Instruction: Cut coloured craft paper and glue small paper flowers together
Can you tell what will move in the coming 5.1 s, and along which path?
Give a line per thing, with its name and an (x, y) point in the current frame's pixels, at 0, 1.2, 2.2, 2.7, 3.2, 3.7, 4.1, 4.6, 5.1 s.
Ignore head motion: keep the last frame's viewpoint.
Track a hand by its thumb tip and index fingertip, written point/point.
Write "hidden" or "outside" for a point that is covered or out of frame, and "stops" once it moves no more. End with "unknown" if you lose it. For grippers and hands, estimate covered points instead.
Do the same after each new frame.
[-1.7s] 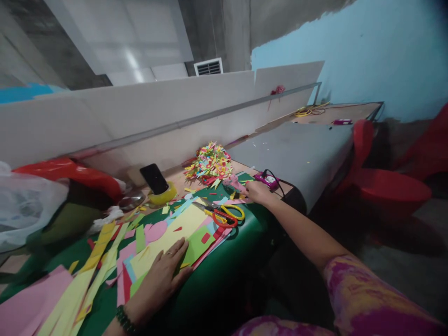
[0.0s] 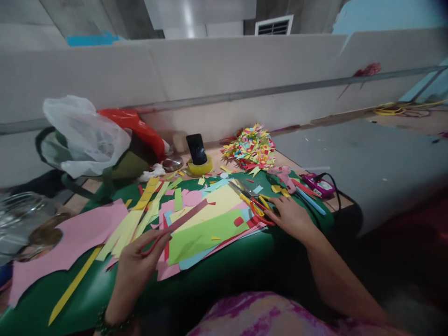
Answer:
pink paper strip: (182, 220) (147, 234) (186, 222) (215, 197) stops
long yellow paper strip: (75, 283) (75, 283) (75, 283) (76, 282) outside (186, 232) (184, 199) (197, 213) (187, 211)
left hand: (173, 235)/(173, 233) (185, 248)/(197, 237) (90, 275)/(81, 271) (54, 312)/(63, 320) outside (155, 236)/(154, 243) (163, 198)/(155, 203) (202, 208)/(205, 213) (203, 206)/(203, 213)
right hand: (267, 208)/(267, 201) (212, 233)/(204, 233) (228, 216)/(216, 211) unknown

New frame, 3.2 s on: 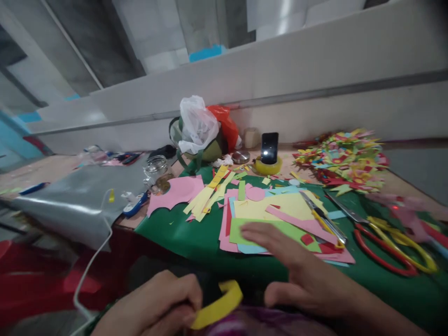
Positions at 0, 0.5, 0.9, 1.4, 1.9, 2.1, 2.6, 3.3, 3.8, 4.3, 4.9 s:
long yellow paper strip: (218, 306) (273, 220) (263, 190) (269, 207) (263, 201) (265, 209) (261, 211) (256, 214) (260, 226) (257, 225) (252, 232)
left hand: (189, 306)/(190, 323) (239, 211)/(233, 216) (241, 182)/(232, 185) (274, 204)/(271, 210) (276, 203)/(271, 210) (282, 207)/(277, 217) (286, 207)/(277, 210) (285, 204)/(278, 215) (292, 210)/(281, 219) (290, 207)/(283, 217) (289, 202)/(284, 213)
right hand: (257, 296)/(240, 236) (300, 233)/(290, 218) (288, 198)/(291, 203) (276, 210)/(276, 214) (291, 189)/(286, 185) (289, 189)/(285, 191) (282, 196)/(284, 198) (280, 201)/(283, 202) (278, 199)/(279, 190) (282, 194)/(283, 188) (285, 191)/(285, 185)

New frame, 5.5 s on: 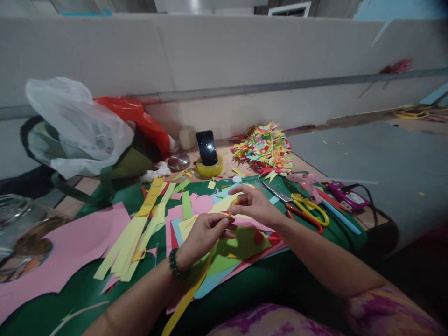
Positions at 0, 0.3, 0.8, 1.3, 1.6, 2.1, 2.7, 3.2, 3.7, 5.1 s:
long yellow paper strip: (203, 273) (205, 264) (206, 262) (209, 261) (232, 208) (234, 208) (231, 215) (220, 240) (230, 219) (233, 212)
left hand: (238, 218)/(237, 224) (237, 219)/(236, 227) (238, 222)/(236, 234) (237, 223)/(236, 234) (235, 221)/(238, 230) (236, 223)/(236, 234) (237, 228)/(234, 237) (236, 223)/(236, 230) (234, 225)/(235, 235) (236, 226)/(237, 232)
right hand: (229, 211)/(229, 196) (230, 210)/(230, 195) (229, 211)/(232, 197) (227, 215)/(230, 198) (225, 219)/(226, 200) (226, 219)/(227, 200) (227, 216)/(228, 196) (225, 219)/(225, 199) stops

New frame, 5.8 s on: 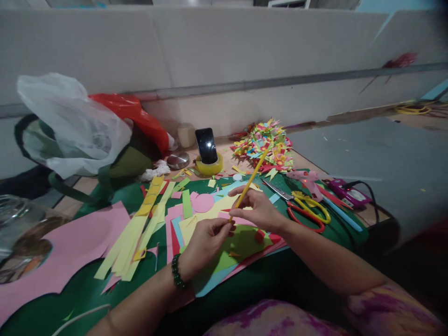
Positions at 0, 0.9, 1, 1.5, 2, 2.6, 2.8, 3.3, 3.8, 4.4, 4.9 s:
long yellow paper strip: (242, 199) (242, 198) (242, 198) (244, 191) (252, 183) (255, 182) (256, 180) (258, 177) (259, 178) (248, 192) (231, 215)
left hand: (235, 223)/(237, 234) (238, 225)/(239, 236) (239, 225)/(238, 237) (234, 224)/(236, 238) (234, 226)/(235, 238) (236, 227)/(234, 242) (235, 226)/(236, 241) (239, 229)/(237, 242) (240, 231)/(236, 245) (239, 233)/(233, 244) (237, 226)/(235, 237)
right hand: (229, 212)/(229, 196) (229, 213)/(230, 197) (229, 213)/(230, 197) (230, 214)/(231, 194) (228, 219)/(226, 203) (228, 217)/(229, 201) (228, 217)/(229, 201) (231, 214)/(230, 198) (233, 211)/(234, 195) (234, 207)/(236, 190) (222, 222)/(226, 202)

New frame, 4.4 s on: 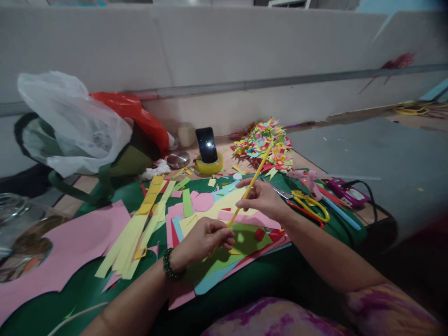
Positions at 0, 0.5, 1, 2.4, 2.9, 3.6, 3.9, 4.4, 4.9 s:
long yellow paper strip: (248, 190) (231, 213) (230, 221) (212, 252) (216, 234) (213, 219) (214, 231) (203, 248) (201, 252)
left hand: (239, 231)/(233, 243) (237, 224)/(236, 235) (239, 229)/(235, 238) (236, 219)/(235, 234) (234, 228)/(231, 237) (168, 268)/(163, 277) (154, 283)/(149, 291) (137, 276)/(126, 286) (250, 277)/(236, 240)
right hand: (234, 206)/(236, 189) (223, 220)/(226, 201) (230, 207)/(234, 191) (228, 209)/(230, 191) (244, 184)/(249, 174) (261, 179)/(263, 168) (270, 192)/(273, 179) (264, 228)/(264, 215) (250, 229)/(244, 226)

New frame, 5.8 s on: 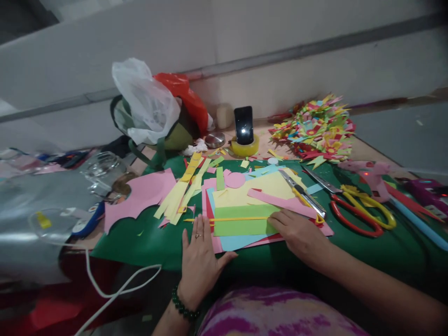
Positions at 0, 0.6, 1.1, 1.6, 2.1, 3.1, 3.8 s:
long yellow paper strip: (234, 219) (206, 223) (197, 223) (215, 223) (233, 221) stops
left hand: (234, 252)/(208, 217) (215, 252)/(195, 220) (216, 251)/(196, 222) (214, 250)/(197, 220) (213, 246)/(196, 218) unknown
right hand: (284, 226)/(271, 229) (233, 228)/(221, 226) (213, 232)/(216, 231) (246, 233)/(251, 234) (283, 234)/(289, 237) (402, 215)/(381, 210) (317, 201)/(314, 196)

